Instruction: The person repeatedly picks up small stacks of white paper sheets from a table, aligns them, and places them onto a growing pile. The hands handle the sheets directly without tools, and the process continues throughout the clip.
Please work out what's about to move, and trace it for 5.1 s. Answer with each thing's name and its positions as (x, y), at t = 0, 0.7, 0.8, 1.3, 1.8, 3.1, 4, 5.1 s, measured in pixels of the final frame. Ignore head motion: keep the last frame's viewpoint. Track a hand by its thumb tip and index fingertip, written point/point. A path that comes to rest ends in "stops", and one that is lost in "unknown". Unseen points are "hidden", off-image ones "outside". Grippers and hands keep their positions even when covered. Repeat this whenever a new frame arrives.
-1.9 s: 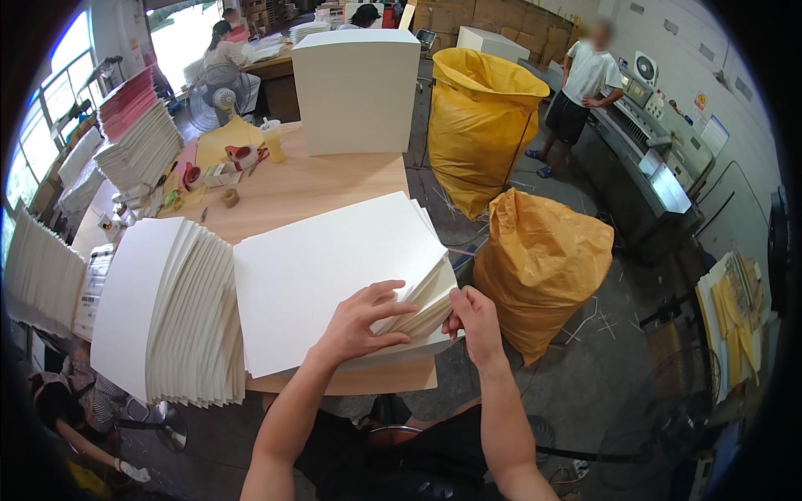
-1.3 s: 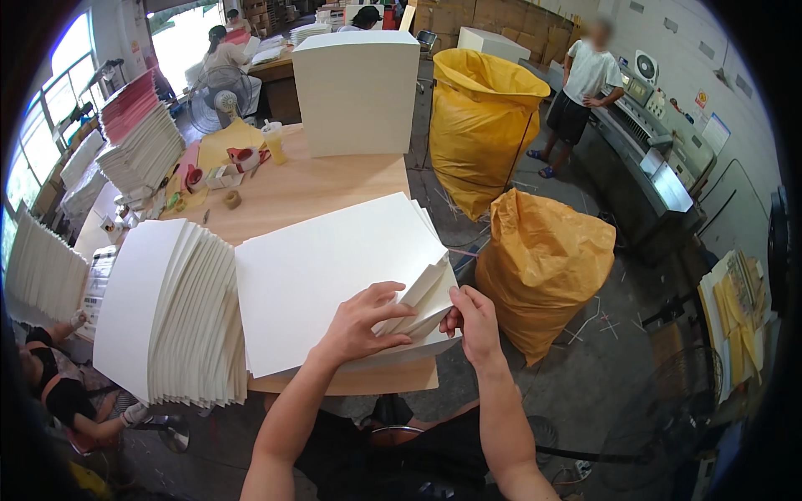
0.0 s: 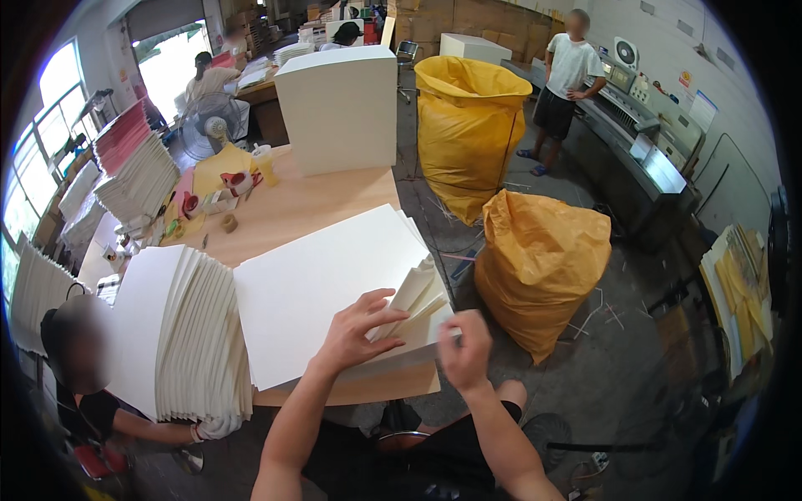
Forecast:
small batch of white paper sheets: (331, 291) (346, 291) (350, 299) (351, 311) (208, 319) (214, 348) stops
left hand: (401, 341)/(408, 314) (264, 369)/(258, 361) (282, 385)/(273, 381) (280, 393)/(291, 377) (205, 414)/(201, 398) (262, 363)/(257, 346) (384, 334)/(391, 325) (389, 343)/(394, 317)
right hand: (437, 329)/(440, 328) (397, 362)/(399, 340) (399, 362)/(401, 341) (398, 362)/(398, 339) (405, 358)/(403, 330) (489, 401)/(491, 404) (466, 325)/(476, 338) (439, 291)/(447, 312)

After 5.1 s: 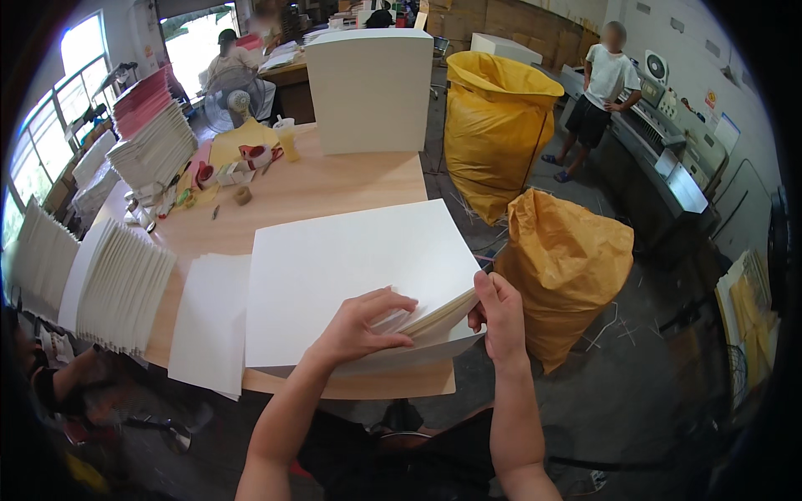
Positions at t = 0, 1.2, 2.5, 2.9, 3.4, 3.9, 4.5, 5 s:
right hand: (470, 278)/(477, 304) (475, 275)/(479, 304) (430, 352)/(430, 328) (481, 317)/(501, 329) (472, 282)/(477, 307) (478, 280)/(482, 306) (484, 274)/(482, 304) (474, 278)/(477, 306)

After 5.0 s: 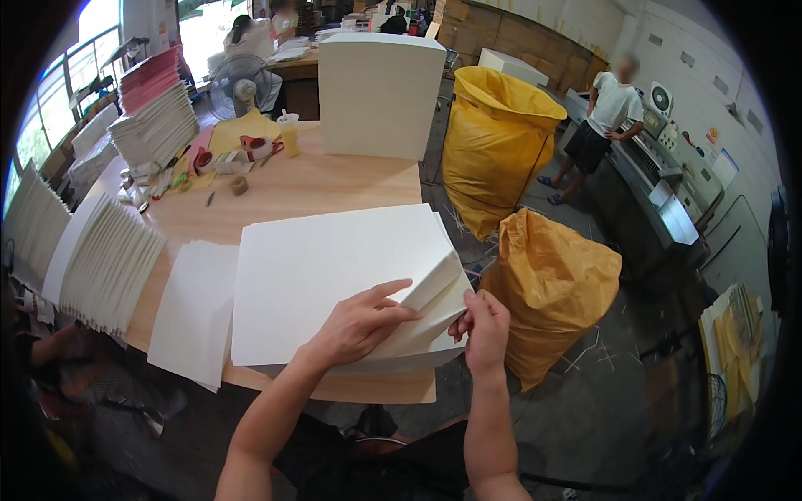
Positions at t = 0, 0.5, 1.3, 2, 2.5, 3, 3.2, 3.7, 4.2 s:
left hand: (401, 330)/(416, 312) (406, 334)/(418, 311) (403, 352)/(431, 335) (406, 337)/(420, 302) (396, 322)/(421, 313) (415, 342)/(423, 318) (418, 350)/(425, 317) (408, 327)/(429, 312) (411, 338)/(425, 313)
right hand: (466, 291)/(466, 319) (469, 296)/(466, 323) (404, 364)/(406, 338) (469, 338)/(479, 343) (463, 299)/(466, 324) (464, 293)/(467, 319) (464, 293)/(466, 317) (460, 294)/(462, 319) (474, 297)/(471, 324)

